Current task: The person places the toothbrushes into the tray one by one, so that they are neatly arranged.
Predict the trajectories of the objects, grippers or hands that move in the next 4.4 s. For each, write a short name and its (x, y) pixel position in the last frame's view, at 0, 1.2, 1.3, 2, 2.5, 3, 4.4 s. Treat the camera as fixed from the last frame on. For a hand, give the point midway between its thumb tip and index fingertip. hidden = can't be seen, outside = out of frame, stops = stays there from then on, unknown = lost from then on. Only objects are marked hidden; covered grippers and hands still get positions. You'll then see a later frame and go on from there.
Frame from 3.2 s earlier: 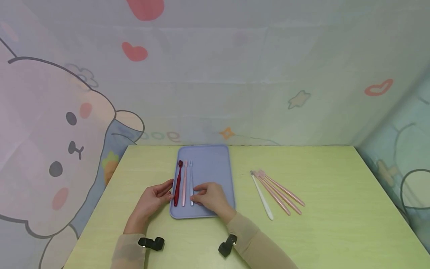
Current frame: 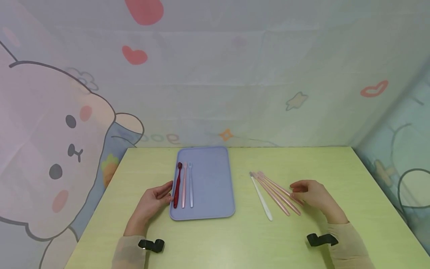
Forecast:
pink toothbrush: (281, 189) (280, 189) (280, 188) (281, 190) (281, 189) (281, 189) (272, 183)
right hand: (285, 187) (283, 191) (283, 192) (283, 192) (284, 193) (283, 192) (272, 188)

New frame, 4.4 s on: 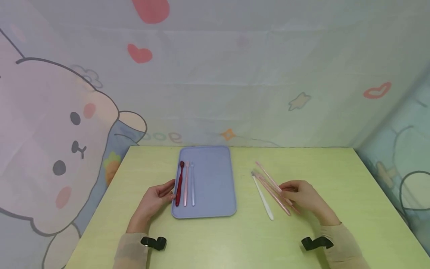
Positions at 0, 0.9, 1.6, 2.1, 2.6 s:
pink toothbrush: (274, 183) (227, 181) (208, 180) (204, 181) (202, 181)
right hand: (273, 187) (230, 187) (210, 186) (205, 187) (203, 187)

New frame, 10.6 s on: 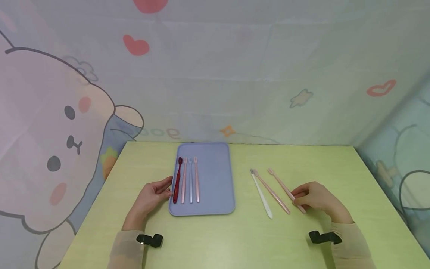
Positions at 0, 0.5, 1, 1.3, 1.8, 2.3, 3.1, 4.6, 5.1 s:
pink toothbrush: (287, 191) (288, 191) (275, 181) (258, 179) (235, 182) (216, 184) (205, 181) stops
right hand: (286, 196) (286, 194) (273, 186) (258, 186) (235, 187) (217, 189) (206, 185) (203, 184) (202, 183)

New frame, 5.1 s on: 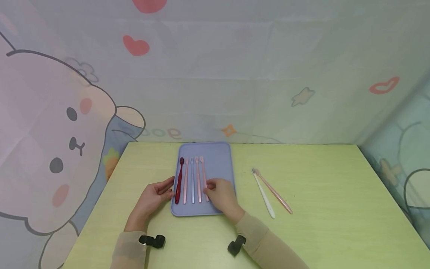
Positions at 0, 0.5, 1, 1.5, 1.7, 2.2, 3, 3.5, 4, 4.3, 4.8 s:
right hand: (204, 183) (204, 183) (205, 184) (206, 182) (209, 181) (229, 180) (274, 185) (277, 195) (276, 197) stops

